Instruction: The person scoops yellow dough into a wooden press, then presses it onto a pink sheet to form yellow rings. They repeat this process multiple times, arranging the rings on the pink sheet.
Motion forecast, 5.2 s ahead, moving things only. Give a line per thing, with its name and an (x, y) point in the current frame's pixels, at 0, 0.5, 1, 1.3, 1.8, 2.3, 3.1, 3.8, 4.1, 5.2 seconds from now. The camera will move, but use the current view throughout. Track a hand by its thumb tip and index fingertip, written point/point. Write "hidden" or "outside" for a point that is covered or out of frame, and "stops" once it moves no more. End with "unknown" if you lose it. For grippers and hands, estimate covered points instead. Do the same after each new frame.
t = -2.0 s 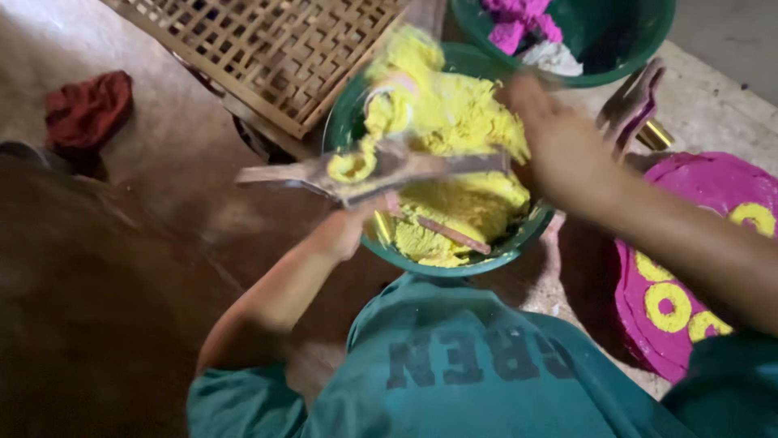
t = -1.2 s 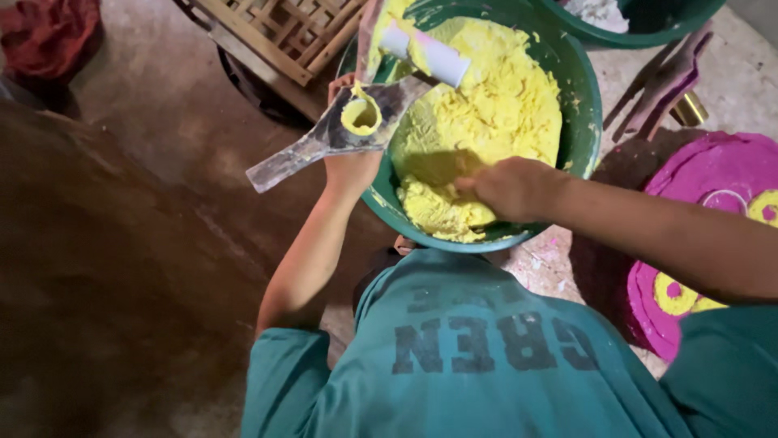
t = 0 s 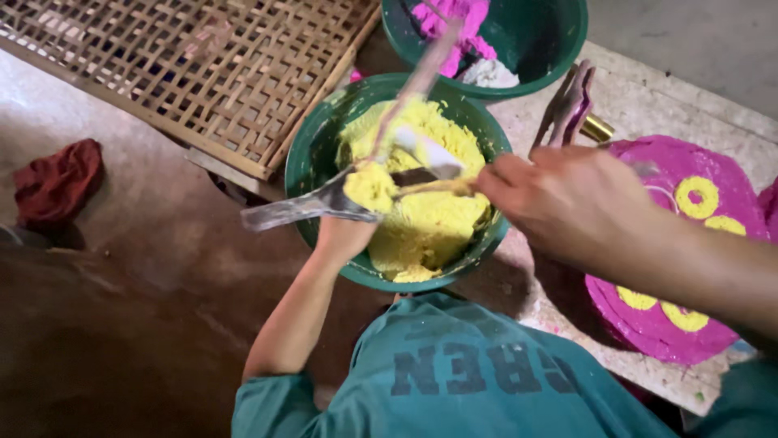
wooden dough press with brass nozzle, yellow-stained: (362, 189) (344, 175) (361, 162) (327, 146) (325, 147) (287, 140) (654, 336) (744, 317) (744, 325) outside
wooden spatula coated in yellow dough: (468, 185) (459, 175) (436, 165) (446, 165) (452, 111) (405, 205) (431, 214) stops
thin white plastic ring: (658, 201) (658, 201) (658, 201) (658, 201) (658, 201) (658, 201) (658, 201) (658, 201) (658, 201) (638, 225)
round pink sheet with yellow dough rings: (681, 246) (681, 246) (681, 246) (681, 246) (681, 246) (681, 246) (681, 246) (625, 228) (655, 228) (665, 234)
left hand: (383, 193)/(376, 154) (373, 181)/(352, 145) (386, 173)/(357, 121) (345, 145)/(339, 111) (345, 184)/(345, 170) (321, 172)/(320, 154) (659, 376)/(672, 344) (572, 163)/(568, 143) (563, 231)/(553, 188) (610, 253)/(629, 184)
right hand: (519, 193)/(501, 178) (508, 197)/(476, 170) (456, 192)/(450, 177) (469, 195)/(458, 175) (482, 129)/(466, 97) (432, 214)/(418, 181) (687, 379)/(737, 346) (727, 398)/(705, 355) (721, 396)/(705, 360) (760, 384)/(737, 339)

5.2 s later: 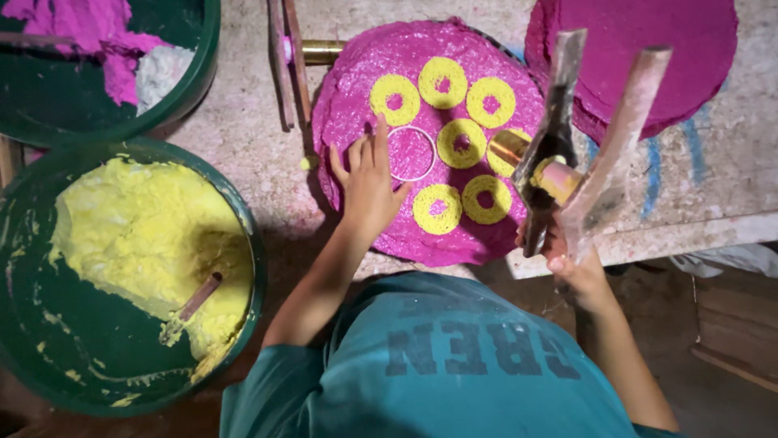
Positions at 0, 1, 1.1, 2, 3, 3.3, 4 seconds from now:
wooden dough press with brass nozzle, yellow-stained: (559, 180) (546, 177) (553, 171) (448, 123) (397, 111) (412, 129) (563, 134)
left hand: (413, 186)/(375, 118) (379, 104)/(378, 101) (380, 105)/(386, 92) (336, 84)/(352, 51) (299, 45)/(319, 51) (315, 70)/(335, 72) (420, 193)/(384, 133)
right hand: (554, 263)/(539, 212) (544, 262)/(537, 203) (553, 256)/(544, 200) (520, 136)/(500, 157) (454, 136)/(470, 166) (466, 150)/(477, 186) (628, 179)/(559, 160)

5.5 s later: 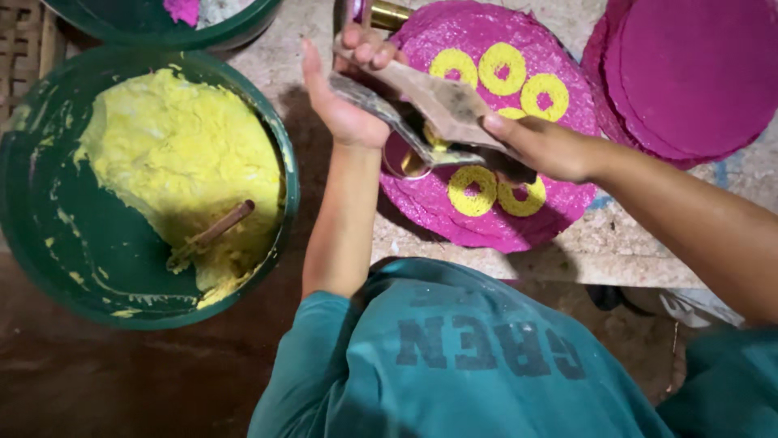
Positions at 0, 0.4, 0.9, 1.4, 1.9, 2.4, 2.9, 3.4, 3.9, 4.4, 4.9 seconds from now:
wooden dough press with brass nozzle, yellow-stained: (445, 114) (428, 113) (406, 112) (565, 59) (632, 18) (631, 35) stops
wooden dough press with brass nozzle, pink-stained: (356, 15) (356, 15) (356, 15) (356, 15) (356, 15) outside outside (407, 119) (401, 111) (424, 107) (455, 98)
thin white plastic ring: (407, 156) (407, 156) (407, 156) (402, 153) (339, 191) (321, 215) (313, 220) hidden hidden hidden (304, 220)
left hand: (301, 47)/(348, 50) (310, 66)/(340, 74) (281, 45)/(317, 62) (410, 176)/(386, 106) (363, 209)/(312, 168) (343, 234)/(292, 199) (336, 215)/(317, 186) (300, 16)/outside (306, 25)/(322, 53) (325, 6)/(339, 37) (372, 10)/(382, 37)
right hand: (490, 124)/(497, 172) (470, 126)/(486, 150) (445, 127)/(459, 146) (610, 86)/(594, 133) (625, 60)/(668, 50) (340, 10)/outside outside (471, 128)/(466, 177) (444, 122)/(454, 149) (469, 116)/(471, 165) (494, 108)/(494, 131)

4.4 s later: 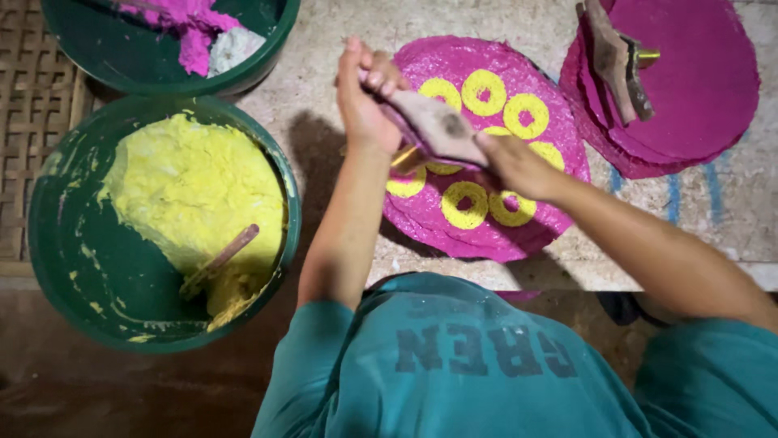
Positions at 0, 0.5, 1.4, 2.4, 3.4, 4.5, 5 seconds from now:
wooden dough press with brass nozzle, pink-stained: (438, 127) (477, 113) (542, 87) outside outside outside outside
wooden spatula coated in pink dough: (140, 6) (140, 6) (140, 6) (140, 6) outside (227, 49) (180, 1)
left hand: (351, 50)/(362, 74) (388, 51)/(396, 73) (442, 143)/(414, 99) (111, 301)/(143, 282) (84, 104)/(91, 98) (90, 68)/(82, 56) (71, 46)/(17, 3)
right hand: (478, 135)/(482, 179) (499, 126)/(501, 148) (545, 100)/(534, 124) (217, 416)/(274, 371) outside (211, 37)/(205, 37) outside

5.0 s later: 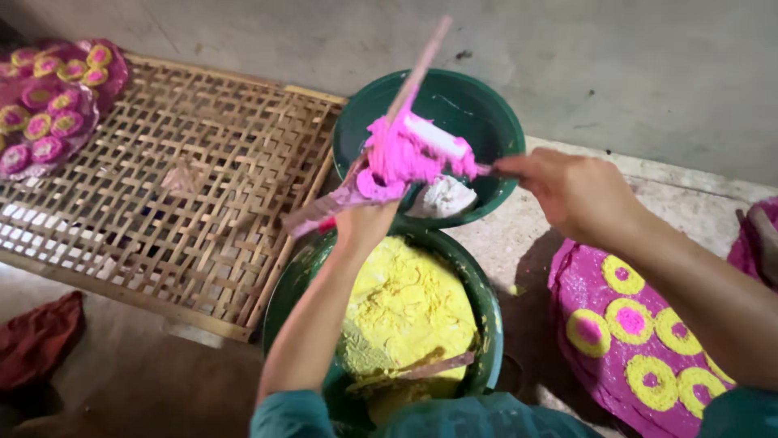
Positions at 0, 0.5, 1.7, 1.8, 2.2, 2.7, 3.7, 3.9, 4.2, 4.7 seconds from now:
wooden dough press with brass nozzle, pink-stained: (379, 176) (395, 217) (438, 246) (435, 254) (431, 270) (438, 270) (434, 202) (366, 132) (307, 131) (304, 148)
wooden spatula coated in pink dough: (477, 168) (490, 224) (516, 236) (497, 259) (517, 272) (541, 277) (483, 242) (456, 198) (430, 152) (428, 188)
left hand: (396, 184)/(376, 153) (408, 233)/(396, 208) (455, 258)/(441, 215) (468, 272)/(465, 237) (452, 277)/(456, 251) (454, 272)/(452, 229) (446, 201)/(434, 160) (381, 146)/(358, 107) (331, 142)/(323, 151) (328, 158)/(310, 142)
right hand: (523, 184)/(501, 165) (536, 267)/(495, 228) (533, 265)/(519, 249) (509, 288)/(501, 269) (545, 309)/(529, 290) (548, 310)/(538, 295) (514, 271)/(505, 241) (485, 224)/(478, 203) (424, 151)/(429, 146) (388, 228)/(387, 225)

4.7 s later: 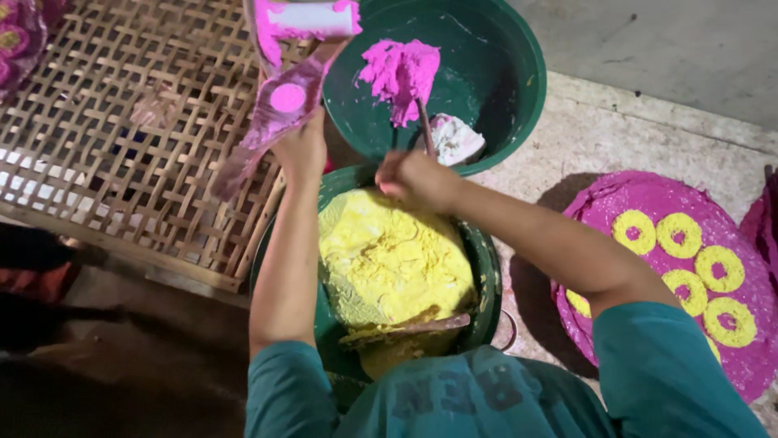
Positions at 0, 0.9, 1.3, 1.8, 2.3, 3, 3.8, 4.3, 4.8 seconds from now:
wooden dough press with brass nozzle, pink-stained: (289, 92) (617, 350) outside outside outside (723, 333) (673, 292) (705, 336) (691, 328)
round pink sheet with yellow dough rings: (671, 282) (671, 282) (671, 282) (640, 287) (603, 259) (719, 308) stops
left hand: (317, 105)/(296, 86) (548, 368)/(557, 317) outside/(742, 407) (667, 360)/(664, 302) (532, 287)/(525, 264) (654, 266)/(712, 236) (585, 217)/(608, 211) (619, 255)/(646, 249) (615, 246)/(643, 250)
right hand: (383, 188)/(382, 185) outside outside outside outside outside/(693, 370) (716, 318)/(685, 347) (768, 372)/(714, 398) (731, 361)/(695, 374)

